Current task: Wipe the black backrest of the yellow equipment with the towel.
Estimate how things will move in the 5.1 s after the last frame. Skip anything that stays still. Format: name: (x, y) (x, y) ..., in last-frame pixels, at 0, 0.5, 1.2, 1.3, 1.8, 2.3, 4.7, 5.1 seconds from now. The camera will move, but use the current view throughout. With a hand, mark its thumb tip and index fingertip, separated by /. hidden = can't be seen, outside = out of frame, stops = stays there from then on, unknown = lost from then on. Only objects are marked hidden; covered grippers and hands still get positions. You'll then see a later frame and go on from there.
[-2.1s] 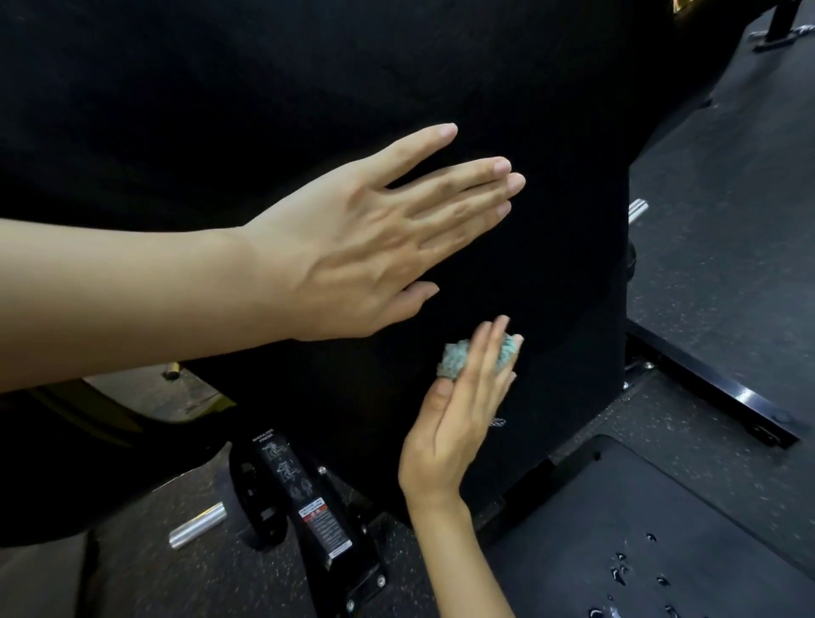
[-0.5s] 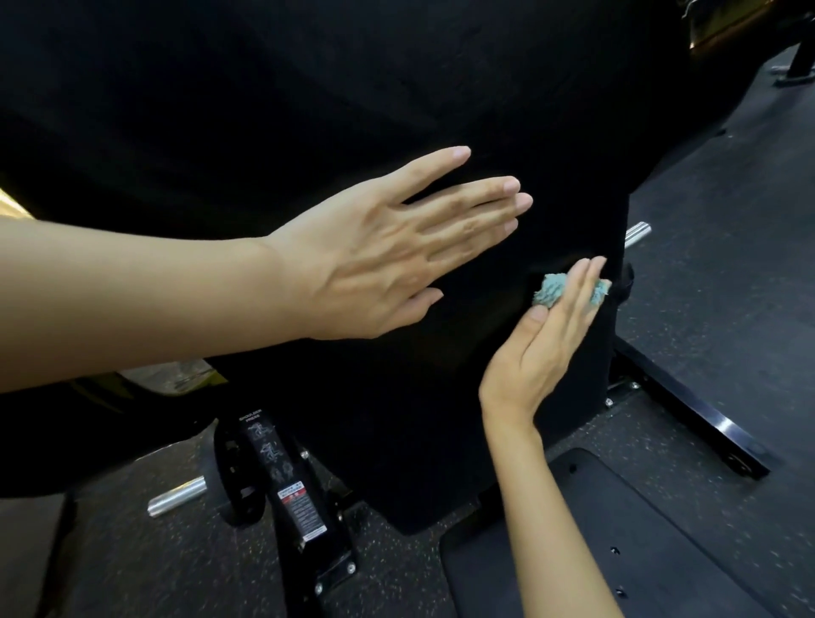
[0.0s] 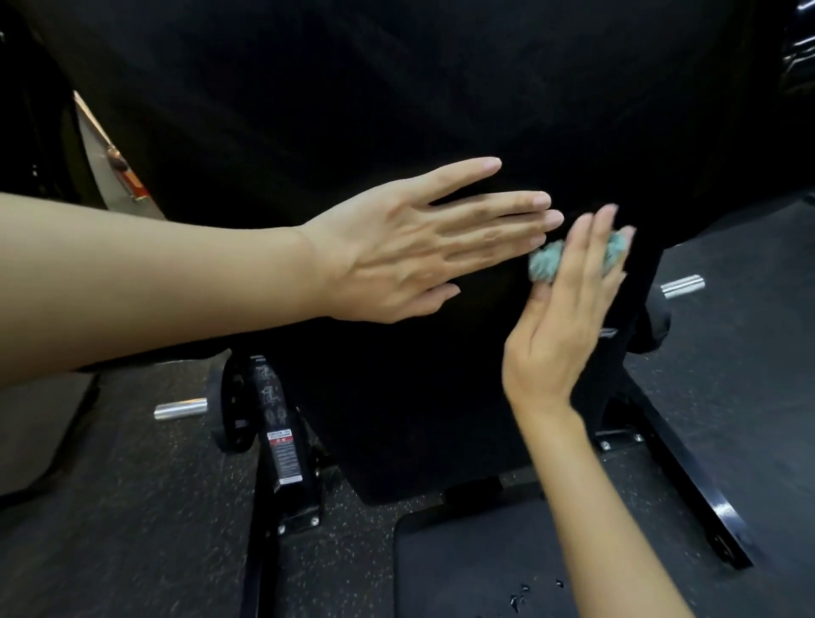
light teal towel: hidden (565, 300) (494, 386) (485, 393) (499, 332) (422, 444) (379, 442) (418, 370)

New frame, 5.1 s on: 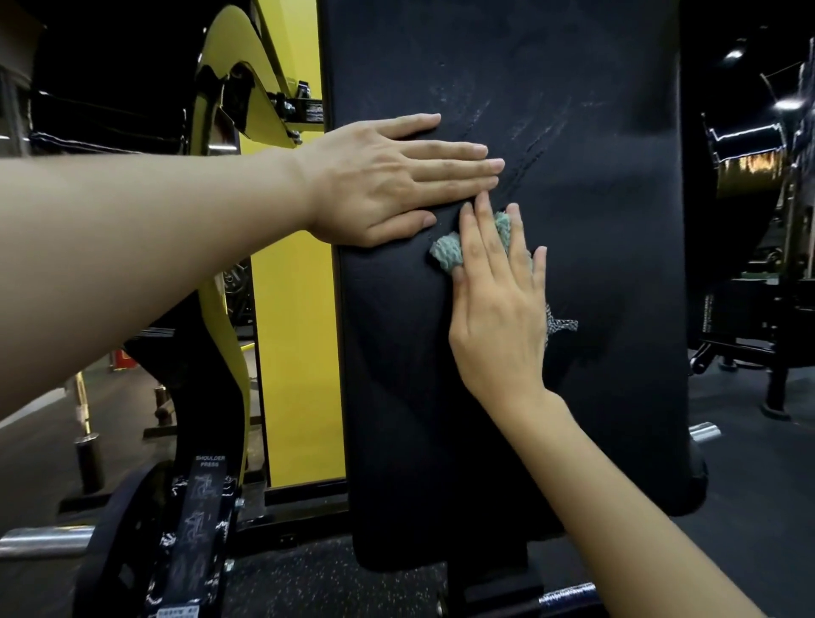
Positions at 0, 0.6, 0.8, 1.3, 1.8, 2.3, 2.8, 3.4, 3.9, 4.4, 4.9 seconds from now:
light teal towel: (479, 247) (451, 323) (471, 276) (439, 355) (558, 302) (569, 311) (615, 301) (649, 279) (641, 345) (664, 270) (648, 332)
left hand: (437, 210)/(493, 171) (437, 211)/(493, 172) (438, 212)/(492, 171) (459, 241)/(507, 190) (471, 253)/(518, 198) (479, 257)/(524, 199) (497, 269)/(541, 212) (518, 281)/(561, 225) (533, 292)/(572, 234) (538, 298)/(579, 239) (538, 298)/(583, 246)
right hand: (463, 267)/(474, 211) (441, 338)/(438, 280) (458, 296)/(467, 242) (429, 370)/(424, 311) (544, 322)/(559, 267) (560, 330)/(561, 274) (600, 319)/(616, 267) (640, 295)/(650, 245) (631, 361)/(636, 308) (653, 288)/(667, 242) (639, 348)/(645, 297)

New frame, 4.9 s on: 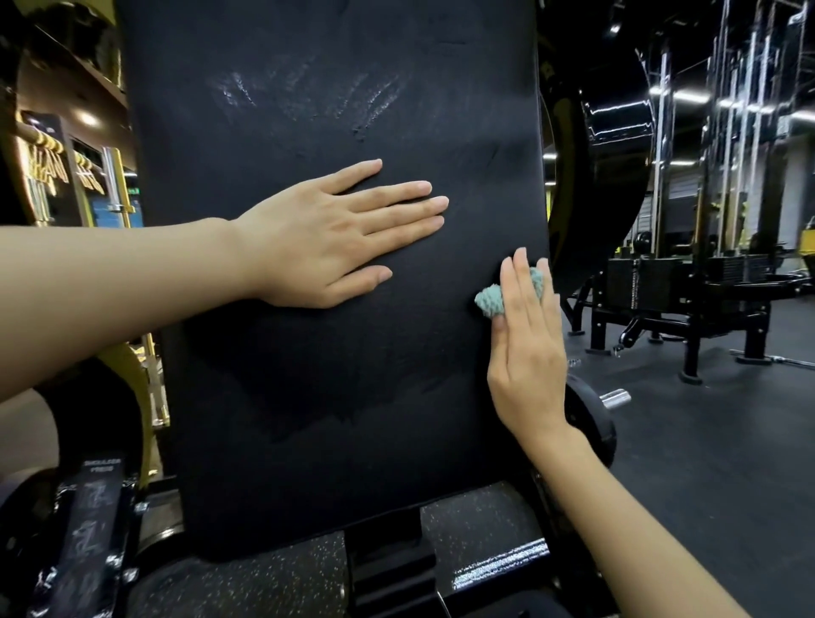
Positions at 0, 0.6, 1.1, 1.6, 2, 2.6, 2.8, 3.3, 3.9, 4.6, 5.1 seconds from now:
light teal towel: (512, 294) (505, 367) (502, 308) (456, 337) (459, 341) (439, 320) (442, 318) (287, 383) (247, 390) (302, 378) (324, 387)
left hand: (390, 260)/(437, 206) (392, 260)/(438, 206) (394, 263)/(438, 208) (389, 268)/(435, 216) (339, 272)/(401, 236) (338, 271)/(398, 238) (339, 272)/(401, 239) (337, 270)/(397, 239) (338, 268)/(397, 238) (337, 270)/(398, 237) (324, 286)/(384, 250)
right hand: (503, 311)/(510, 259) (497, 383)/(506, 333) (493, 326)/(508, 275) (451, 350)/(458, 300) (447, 358)/(465, 308) (432, 342)/(442, 287) (426, 337)/(447, 286) (287, 402)/(273, 338) (223, 407)/(240, 342) (292, 390)/(297, 335) (326, 398)/(309, 343)

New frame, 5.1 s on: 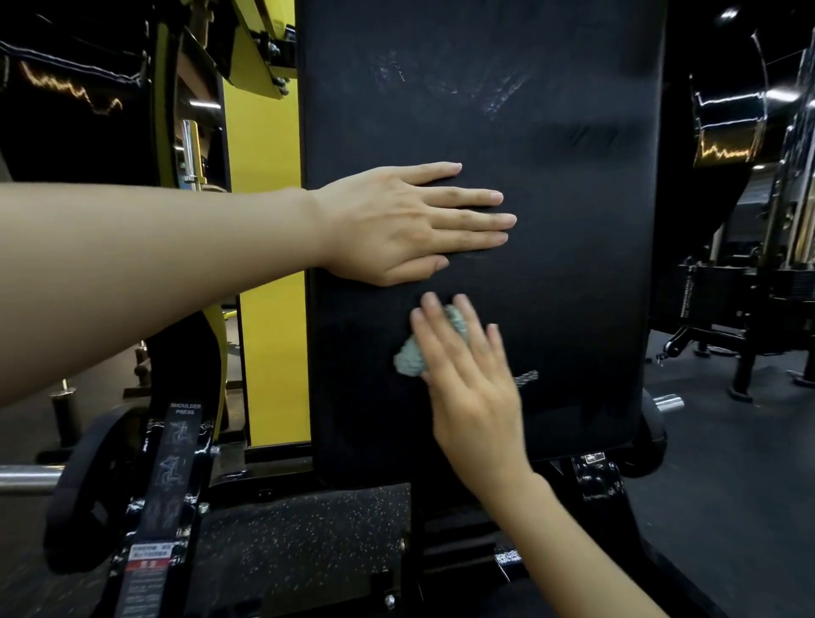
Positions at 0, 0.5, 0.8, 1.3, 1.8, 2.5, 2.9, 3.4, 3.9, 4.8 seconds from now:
light teal towel: (436, 347) (377, 382) (332, 416) (419, 417) (336, 436) (466, 416) (434, 418) (574, 385) (512, 402) (552, 398)
left hand: (448, 253)/(503, 224) (421, 268)/(480, 243) (423, 268)/(479, 242) (427, 274)/(482, 244) (432, 286)/(488, 252) (438, 298)/(495, 261) (443, 300)/(500, 263) (456, 311)/(511, 272) (469, 320)/(522, 279) (491, 337)/(542, 294)
right hand: (436, 357)/(425, 306) (372, 396)/(369, 339) (344, 424)/(298, 381) (416, 429)/(396, 377) (343, 446)/(301, 399) (462, 423)/(454, 375) (427, 423)/(413, 380) (568, 398)/(571, 350) (508, 413)/(503, 365) (543, 411)/(542, 362)

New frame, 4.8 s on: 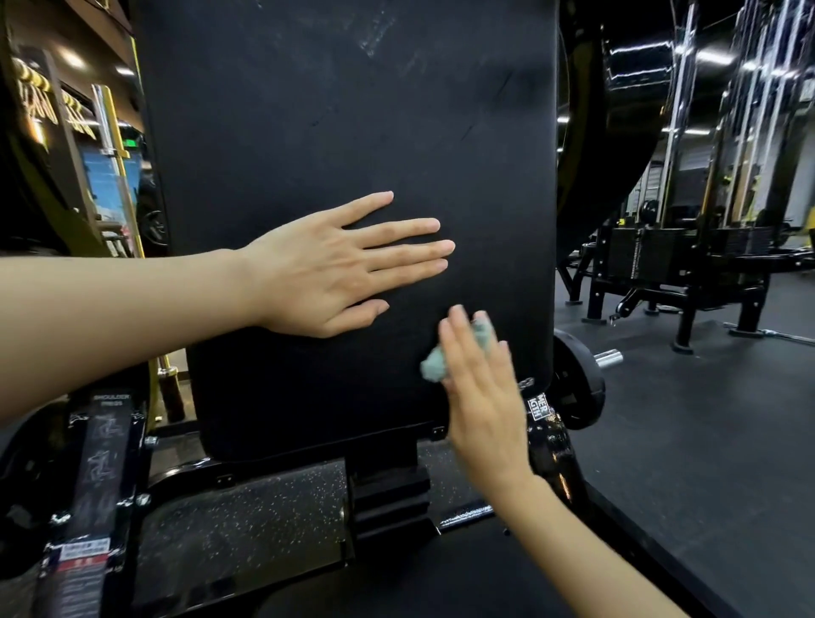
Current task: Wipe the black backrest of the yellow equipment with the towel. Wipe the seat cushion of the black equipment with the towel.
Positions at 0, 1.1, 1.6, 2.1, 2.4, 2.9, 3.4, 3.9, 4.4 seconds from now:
light teal towel: (460, 354) (548, 340) (503, 269) (476, 256) (418, 329) outside outside outside outside
left hand: (389, 295)/(440, 247) (406, 300)/(457, 251) (419, 294)/(449, 257) (457, 237)/(469, 225) (428, 261)/(444, 261) (325, 600)/(335, 578) outside outside outside
right hand: (453, 368)/(448, 318) (537, 357)/(541, 307) (505, 291)/(491, 242) (455, 283)/(459, 216) (446, 335)/(443, 321) (391, 597)/(406, 585) (347, 602)/(351, 598) outside outside/(258, 617)

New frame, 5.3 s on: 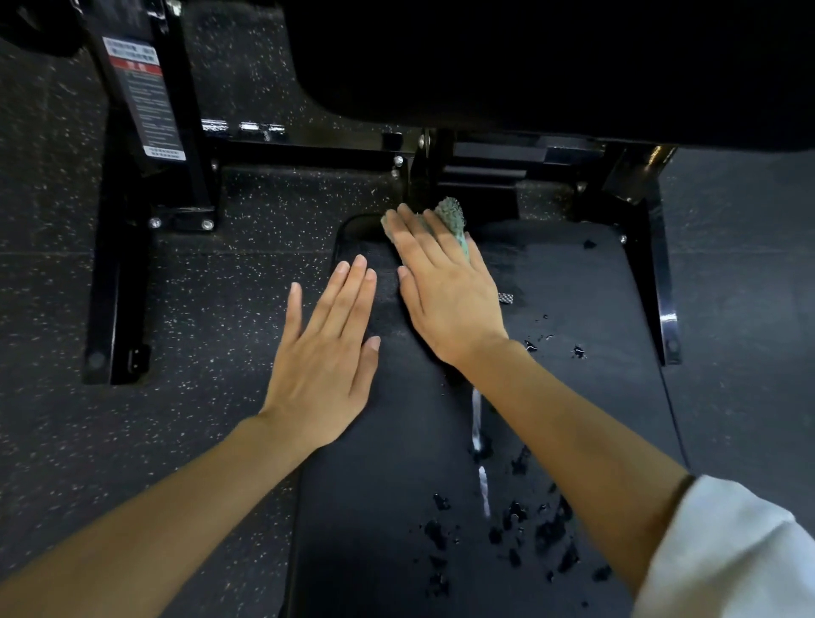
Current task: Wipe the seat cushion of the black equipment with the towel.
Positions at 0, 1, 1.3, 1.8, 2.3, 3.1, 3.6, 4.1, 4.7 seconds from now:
light teal towel: (437, 236) (504, 241) (562, 248) (539, 237) (599, 246) (545, 268) (580, 288) (537, 311) (571, 321)
left hand: (372, 331)/(365, 270) (431, 288)/(450, 232) (430, 288)/(449, 233) (426, 286)/(449, 231) (426, 287)/(448, 232) (427, 286)/(449, 232) (426, 291)/(453, 240) (436, 287)/(483, 261) (435, 282)/(481, 259)
right hand: (405, 265)/(396, 215) (489, 265)/(480, 226) (571, 273)/(550, 227) (536, 262)/(524, 216) (610, 272)/(593, 225) (564, 320)/(533, 251) (571, 334)/(573, 270) (555, 365)/(527, 293) (557, 315)/(573, 274)

